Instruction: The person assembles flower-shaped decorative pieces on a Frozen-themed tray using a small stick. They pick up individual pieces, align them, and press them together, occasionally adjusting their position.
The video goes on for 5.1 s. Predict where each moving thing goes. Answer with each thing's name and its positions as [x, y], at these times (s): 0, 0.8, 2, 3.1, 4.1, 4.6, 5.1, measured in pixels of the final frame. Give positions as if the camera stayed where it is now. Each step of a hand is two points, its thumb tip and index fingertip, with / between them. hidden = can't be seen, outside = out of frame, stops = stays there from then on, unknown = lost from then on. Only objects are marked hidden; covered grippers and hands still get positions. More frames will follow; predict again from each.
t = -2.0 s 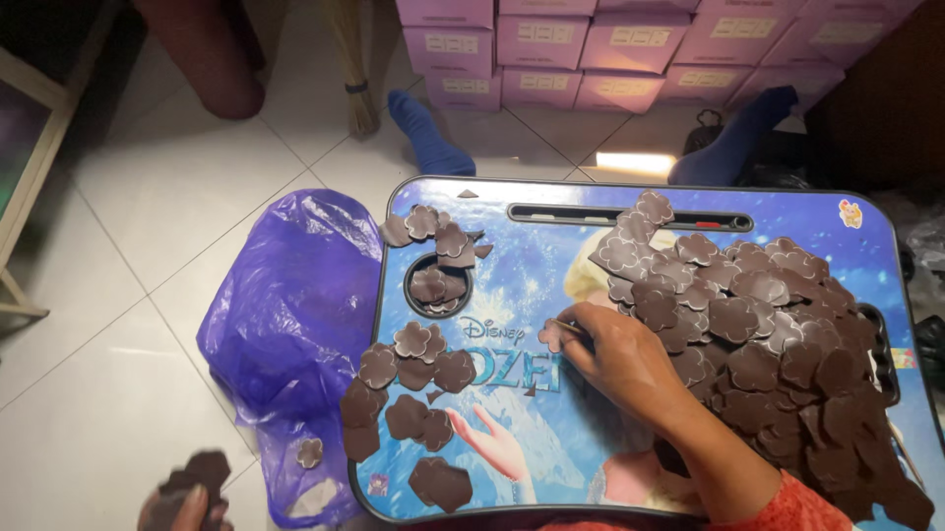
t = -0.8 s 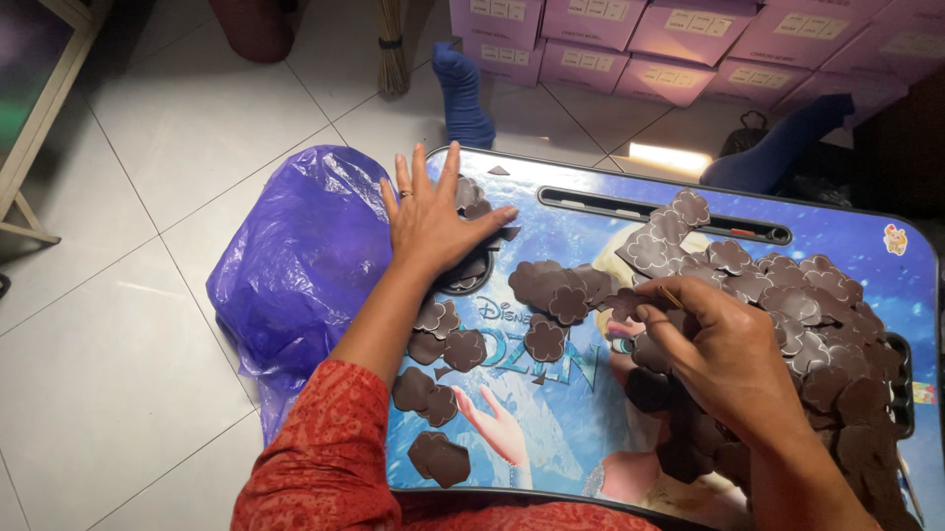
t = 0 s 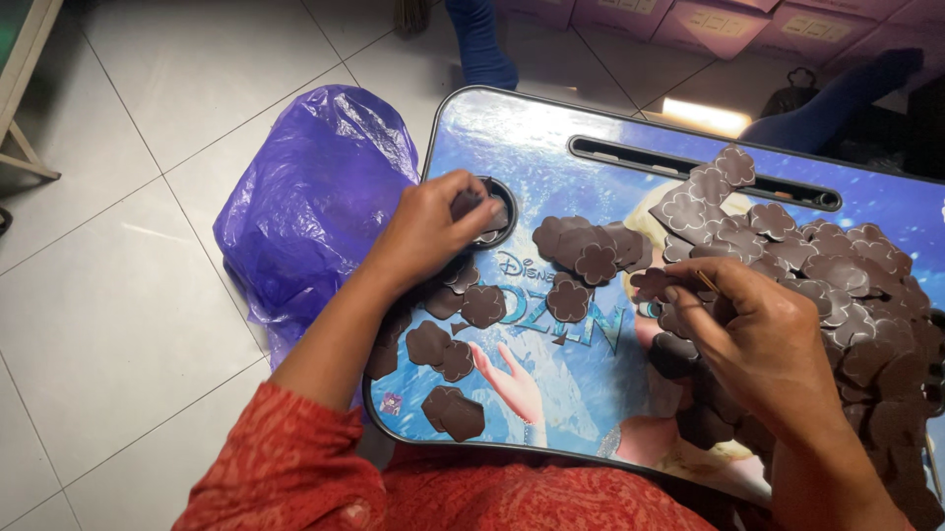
thin small stick: [706, 280] [647, 281] [675, 273] [664, 251] [689, 232] [674, 236] [628, 260]
small pink flower template: [650, 285] [603, 288] [627, 274] [636, 250] [650, 244] [635, 255] [598, 287]
bunch of outlined brown flower pieces: [467, 204] [463, 278] [453, 276] [439, 279] stops
brown leather piece: [569, 301] [569, 301] [569, 301] [612, 288] [614, 273] [602, 294] [590, 286]
brown leather piece: [483, 305] [483, 305] [516, 310] hidden hidden hidden hidden
left hand: [498, 210]/[478, 204] [471, 327]/[442, 238] [527, 360]/[508, 272] [626, 305]/[608, 274] [611, 291]/[611, 243] [601, 330]/[598, 246] [589, 308]/[586, 271]
right hand: [672, 294]/[673, 267] [621, 303]/[618, 272] [644, 288]/[641, 261] [655, 264]/[659, 249] [670, 248]/[670, 226] [659, 255]/[656, 236] [619, 281]/[614, 265]

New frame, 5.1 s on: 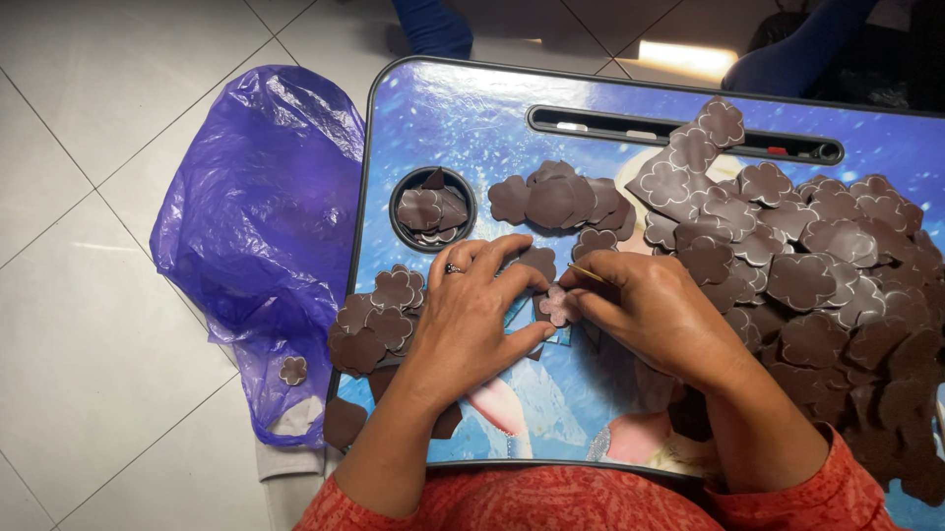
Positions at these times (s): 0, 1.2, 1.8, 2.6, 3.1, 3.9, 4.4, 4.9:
thin small stick: [586, 273] [628, 239] [603, 252] [634, 244] [599, 259] [584, 263] [576, 267] [613, 256]
small pink flower template: [555, 305] [594, 263] [580, 277] [596, 264] [562, 278] [555, 279] [553, 279] [561, 277]
brown leather piece: [545, 307] [564, 274] [533, 255] [566, 277] [552, 274] [552, 285] [550, 285] [559, 283]
brown leather piece: [534, 265] [530, 231] stops
left hand: [546, 331]/[539, 290] [553, 290]/[543, 281] [511, 245]/[506, 257] [561, 307]/[557, 296] [544, 295]/[540, 253] [531, 293]/[538, 264] [533, 280]/[531, 262] [550, 295]/[535, 269]
right hand: [576, 298]/[572, 278] [615, 259]/[606, 231] [604, 271]/[584, 240] [613, 256]/[612, 235] [584, 268]/[580, 251] [575, 275]/[574, 256] [570, 276]/[571, 260] [603, 280]/[597, 251]

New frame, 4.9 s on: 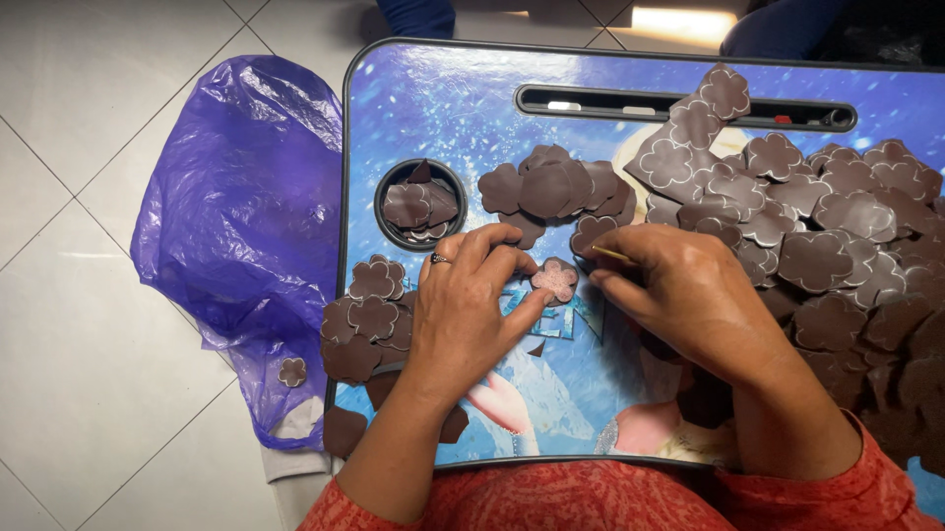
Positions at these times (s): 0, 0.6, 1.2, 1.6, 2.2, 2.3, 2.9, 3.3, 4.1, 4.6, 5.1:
thin small stick: [610, 254] [582, 274] [585, 276] [582, 282] [641, 235] [688, 223] [581, 300] [575, 306] [577, 294] [588, 286] [574, 289]
left hand: [545, 298]/[527, 272] [543, 296]/[525, 269] [545, 298]/[527, 271] [543, 298]/[525, 272] [546, 304]/[564, 273] [542, 311]/[561, 274] [536, 350]/[534, 351] [534, 355]/[528, 372] [537, 351]/[537, 339] [536, 368]/[534, 347] [543, 373]/[532, 362]
right hand: [600, 280]/[592, 249] [577, 301]/[576, 265] [581, 303]/[578, 266] [581, 302]/[575, 267] [618, 244]/[610, 227] [640, 224]/[617, 222] [543, 310]/[549, 295] [537, 317]/[546, 300] [536, 301]/[541, 283] [543, 288]/[544, 274] [532, 295]/[539, 282]

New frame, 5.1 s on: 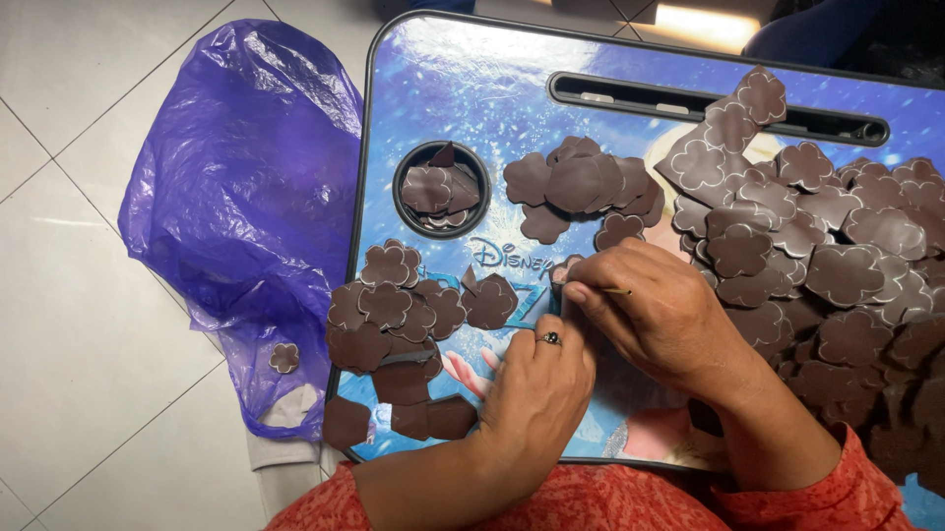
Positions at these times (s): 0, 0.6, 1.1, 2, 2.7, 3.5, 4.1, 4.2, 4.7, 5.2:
thin small stick: [614, 291] [622, 277] [638, 263] [646, 264] [653, 271] [645, 280] [629, 295] [629, 296] [618, 305] [628, 299]
small pink flower template: [569, 274] [567, 273] [571, 272] [574, 274] [590, 273] stops
brown leather piece: [564, 276] [563, 275] [567, 275] [571, 275] [588, 268] [591, 280] [589, 269] stops
left hand: [563, 374]/[553, 363] [563, 368]/[558, 343] [596, 360]/[576, 306] [597, 360]/[578, 306] [571, 310]/[590, 272] [580, 294]/[589, 278] [579, 297]/[584, 276] stops
right hand: [568, 295]/[576, 282] [576, 280]/[583, 269] [595, 261]/[604, 252] [603, 264]/[614, 253] [612, 279]/[625, 268] [608, 292]/[621, 280] [596, 310]/[606, 294] [591, 310]/[601, 295] [583, 314]/[587, 295] [594, 312]/[599, 293]

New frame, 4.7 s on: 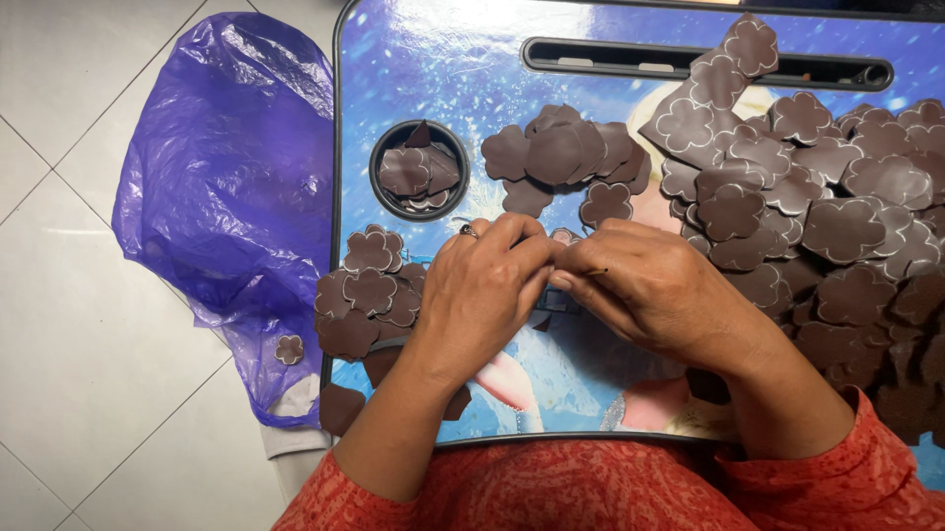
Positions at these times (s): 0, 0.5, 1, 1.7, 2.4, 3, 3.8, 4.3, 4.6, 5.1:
thin small stick: [594, 273] [604, 266] [630, 247] [673, 229] [718, 209] [698, 167] [670, 193] [632, 201] [645, 202] [590, 238]
small pink flower template: [563, 243] [564, 244] [566, 253] [611, 206] [644, 187] [676, 169] [623, 205] [575, 231] [580, 234] [548, 264]
brown leather piece: [563, 239] [563, 239] [566, 254] [556, 260] hidden hidden hidden hidden hidden hidden
brown leather piece: [526, 196] [526, 196] [526, 196] [526, 196] [526, 196] [537, 193] [560, 249] [554, 263] [552, 267] [540, 267]
left hand: [552, 268]/[553, 253] [554, 268]/[558, 249] [555, 268]/[566, 254] [540, 232]/[523, 221] [536, 225]/[530, 209] [566, 233]/[555, 186] [584, 297]/[551, 206] [570, 299]/[536, 232] [565, 315]/[539, 226] [554, 298]/[534, 244]
right hand: [559, 284]/[562, 265] [570, 282]/[575, 262] [591, 261]/[603, 253] [631, 227]/[613, 203] [700, 236]/[716, 210] [700, 188]/[695, 152] [648, 212]/[647, 178] [600, 227]/[595, 197] [601, 229]/[597, 211] [570, 264]/[570, 244]

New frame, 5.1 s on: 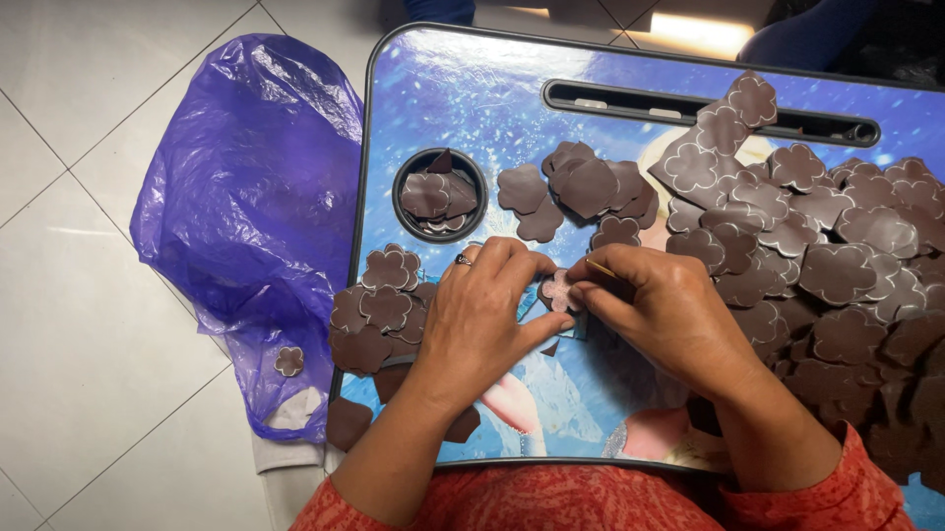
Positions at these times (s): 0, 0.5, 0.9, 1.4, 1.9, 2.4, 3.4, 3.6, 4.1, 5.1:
thin small stick: [600, 268] [589, 277] [582, 282] [582, 288] [581, 286] [622, 266] [602, 266] [602, 276] [601, 302] [595, 300]
left hand: [564, 323]/[548, 271] [545, 333]/[546, 258] [548, 320]/[544, 261] [544, 307]/[542, 265] [547, 307]/[551, 282] [547, 307]/[551, 292] [589, 357]/[554, 288] [589, 361]/[556, 294] [518, 361]/[523, 368] [519, 358]/[536, 359]
right hand: [581, 292]/[581, 273] [580, 293]/[576, 270] [576, 295]/[574, 275] [575, 298]/[573, 279] [575, 297]/[576, 276] [606, 285]/[603, 263] [591, 285]/[594, 267] [615, 252]/[605, 253] [562, 303]/[559, 295] [556, 302]/[554, 289]

